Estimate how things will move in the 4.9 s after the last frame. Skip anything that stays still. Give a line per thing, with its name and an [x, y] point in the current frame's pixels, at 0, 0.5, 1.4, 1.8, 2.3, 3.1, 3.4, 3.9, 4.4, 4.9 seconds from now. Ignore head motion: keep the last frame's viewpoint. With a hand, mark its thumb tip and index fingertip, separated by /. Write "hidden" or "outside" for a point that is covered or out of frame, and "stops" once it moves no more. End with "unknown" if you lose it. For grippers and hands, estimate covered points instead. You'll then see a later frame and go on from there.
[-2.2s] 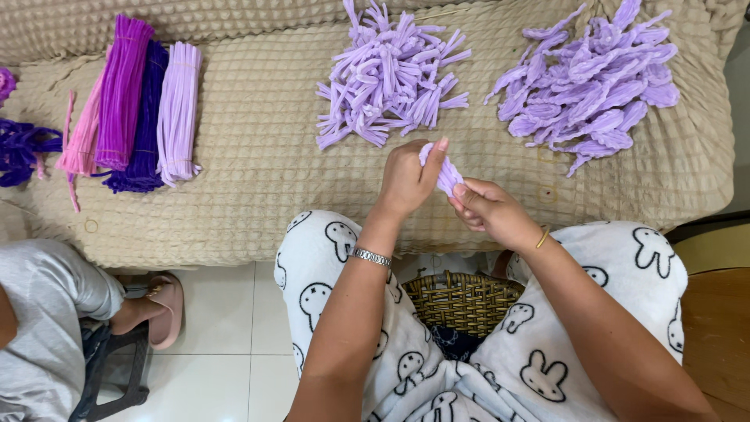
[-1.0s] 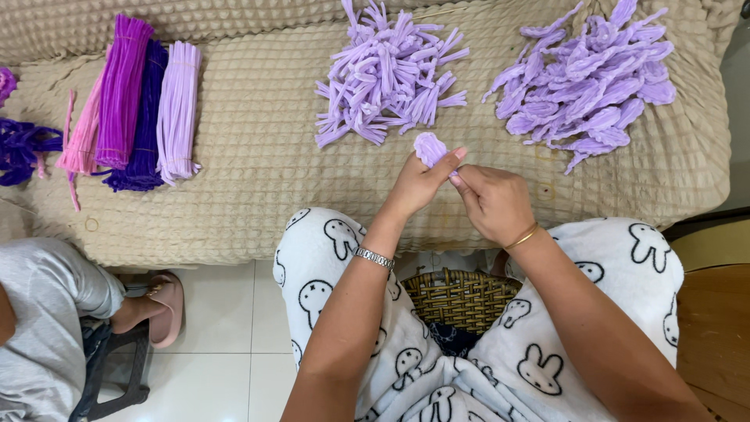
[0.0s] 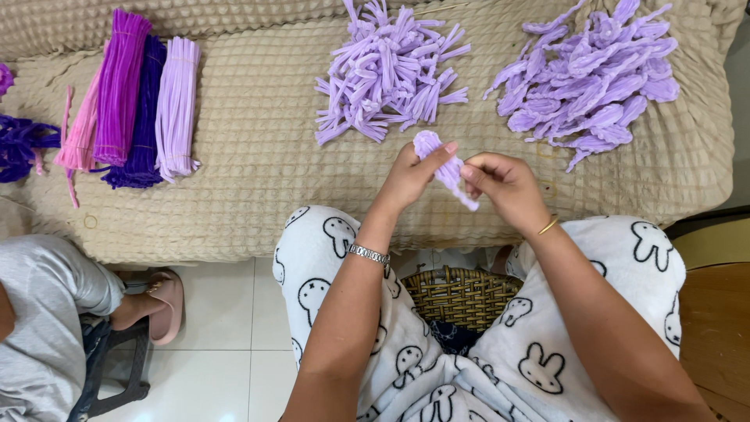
lavender pipe-cleaner petal: [442, 165] [450, 168] [454, 169] [456, 169] [447, 168] [438, 161] [440, 160] [428, 150] [440, 154] [426, 152]
left hand: [454, 147]/[448, 163] [463, 159]/[445, 183] [472, 165]/[442, 186] [474, 170]/[453, 198] [473, 167]/[464, 195] [463, 153]/[450, 180] [466, 159]/[450, 184] [453, 146]/[443, 169] [464, 150]/[458, 175] [447, 145]/[439, 168]
right hand: [465, 169]/[461, 173] [464, 175]/[464, 192] [469, 188]/[461, 182] [454, 187]/[447, 203] [460, 183]/[467, 204] [455, 184]/[470, 187] [459, 181]/[471, 197] [472, 163]/[468, 163] [470, 169]/[476, 168] [478, 160]/[467, 161]

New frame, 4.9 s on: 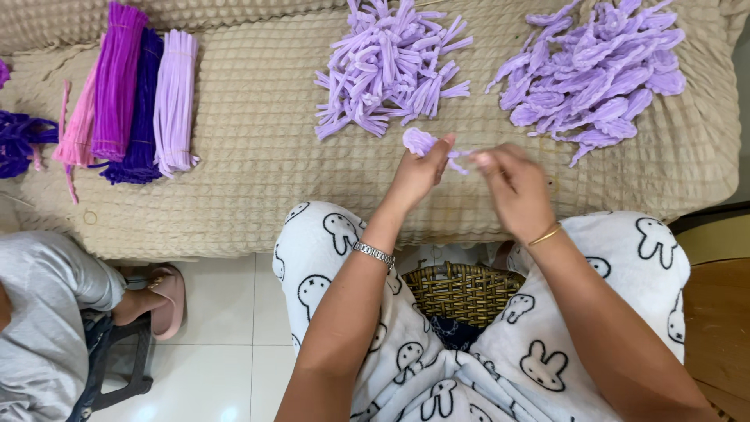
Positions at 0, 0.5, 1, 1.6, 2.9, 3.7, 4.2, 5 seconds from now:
lavender pipe-cleaner petal: [428, 147] [436, 153] [452, 161] [435, 153] [453, 161] [447, 151] [433, 154] [437, 144]
left hand: [450, 140]/[442, 164] [462, 148]/[446, 175] [473, 159]/[468, 181] [454, 152]/[452, 171] [481, 157]/[474, 182] [463, 156]/[454, 173] [457, 156]/[443, 173] [459, 147]/[447, 169]
right hand: [481, 155]/[469, 156] [470, 171]/[463, 161] [473, 163]/[474, 177] [459, 168]/[459, 157] [483, 165]/[495, 185] [468, 175]/[466, 173] [455, 175]/[461, 173] [453, 164]/[455, 176]

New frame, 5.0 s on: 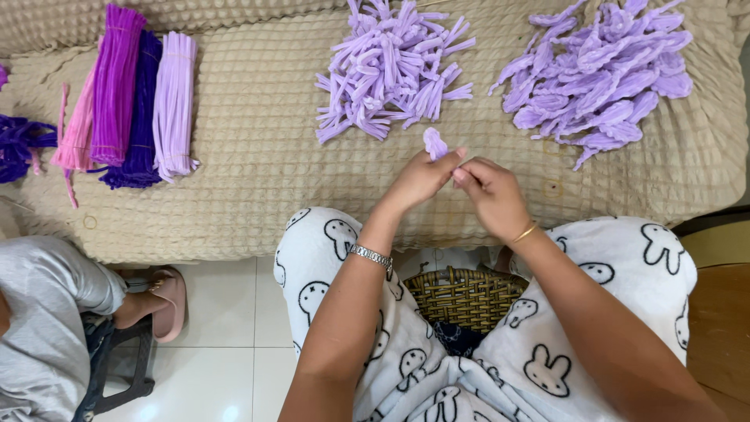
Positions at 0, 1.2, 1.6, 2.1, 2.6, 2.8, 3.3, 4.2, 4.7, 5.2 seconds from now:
lavender pipe-cleaner petal: [438, 150] [478, 163] [480, 172] hidden hidden hidden hidden hidden hidden hidden
lavender pipe-cleaner bundle with twisted arms: hidden hidden hidden [390, 61] [404, 26] [463, 100] [455, 156] [452, 167] [464, 186] [459, 175]
left hand: [461, 153]/[449, 176] [470, 173]/[471, 171] [475, 185]/[471, 191] [429, 109]/[427, 91] [399, 54]/[409, 64] [450, 152]/[459, 139] [462, 145]/[457, 132] [460, 174]/[457, 163] [472, 194]/[471, 190] [467, 176]/[466, 168]
right hand: [454, 170]/[456, 182] [470, 160]/[473, 163] [474, 166]/[477, 167] [504, 140]/[504, 131] [506, 127]/[498, 124] [488, 121]/[492, 94] [472, 145]/[473, 134] [487, 143]/[494, 132] [474, 152]/[478, 149] [482, 138]/[493, 117]

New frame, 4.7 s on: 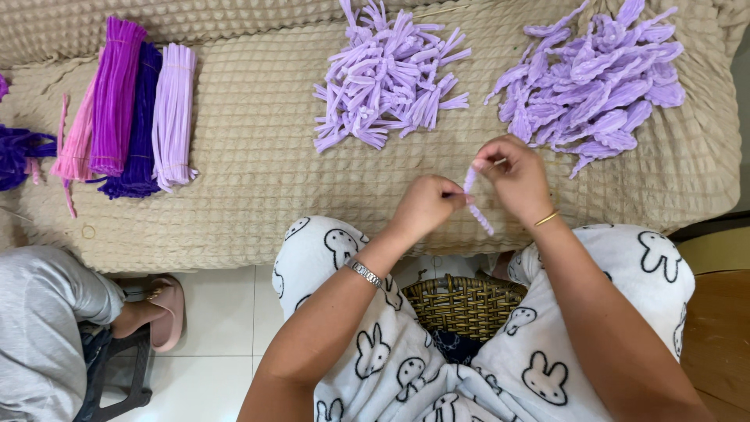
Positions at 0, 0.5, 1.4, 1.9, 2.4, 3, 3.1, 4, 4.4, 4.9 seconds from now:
lavender pipe-cleaner bundle with twisted arms: [464, 196] [458, 185] [438, 163] [450, 166] [437, 157] [451, 164] [457, 173] [433, 157] [441, 157] [445, 163]
left hand: [472, 204]/[471, 201] [466, 186]/[466, 178] [440, 150]/[440, 150] [454, 163]/[449, 147] [435, 153]/[431, 135] [454, 163]/[450, 141] [461, 176]/[457, 147] [432, 150]/[428, 130] [446, 151]/[440, 118] [447, 158]/[441, 129]
right hand: [474, 162]/[478, 159] [482, 149]/[492, 128] [457, 181]/[450, 178] [461, 178]/[459, 171] [456, 187]/[457, 170] [478, 168]/[475, 165] [487, 155]/[488, 154] [463, 183]/[467, 164] [465, 187]/[474, 199] [459, 198]/[482, 218]

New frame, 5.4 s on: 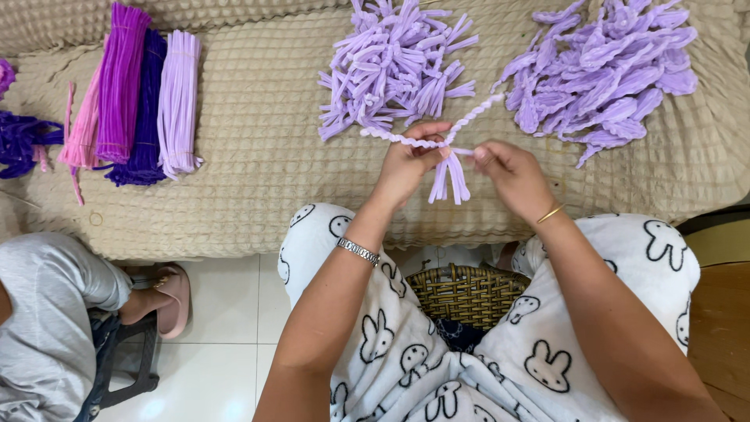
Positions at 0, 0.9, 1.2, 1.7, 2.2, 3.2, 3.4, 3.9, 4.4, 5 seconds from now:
left hand: [450, 150]/[447, 122] [443, 137]/[435, 111] [442, 136]/[433, 111] [443, 142]/[437, 112] [439, 140]/[433, 112] [453, 160]/[459, 132] [447, 155]/[449, 132] [442, 144]/[449, 123] [450, 169]/[449, 146] [449, 151]/[444, 141]
right hand: [475, 150]/[469, 158] [473, 160]/[461, 171] [472, 163]/[467, 179] [469, 168]/[472, 189] [473, 159]/[460, 181] [484, 154]/[485, 152] [485, 155]/[487, 147] [467, 171]/[467, 166] [481, 157]/[483, 154] [486, 152]/[486, 152]

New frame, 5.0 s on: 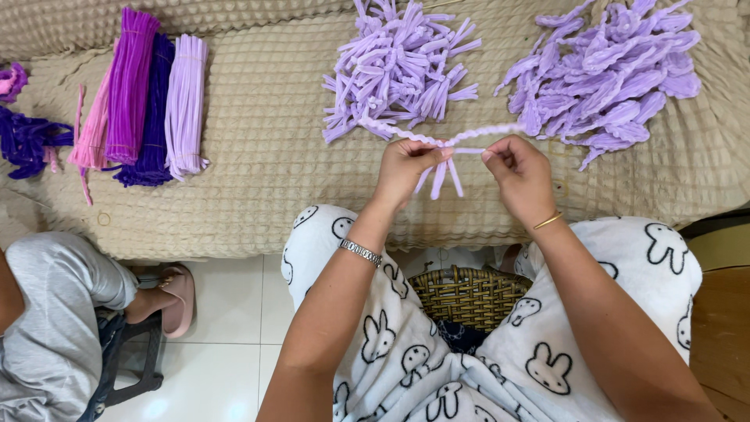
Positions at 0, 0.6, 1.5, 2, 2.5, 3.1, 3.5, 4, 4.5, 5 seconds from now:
lavender pipe-cleaner bundle with twisted arms: [446, 152] [441, 147] [447, 160] [459, 153] [459, 157] [457, 154] [440, 141] [444, 138] [469, 164] [487, 163]
left hand: [451, 152]/[446, 143] [445, 138]/[438, 132] [452, 144]/[448, 150] [458, 162]/[455, 144] [456, 164]/[455, 149] [457, 163]/[458, 142] [442, 148]/[436, 128] [452, 145]/[440, 127] [473, 180]/[464, 154] [470, 173]/[472, 175]
right hand: [488, 153]/[488, 153] [437, 192]/[437, 190] [455, 172]/[456, 159] [466, 161]/[469, 146] [464, 170]/[460, 169] [464, 167]/[463, 163] [459, 173]/[461, 169] [461, 172]/[458, 167] [467, 165]/[473, 159] [486, 157]/[492, 158]

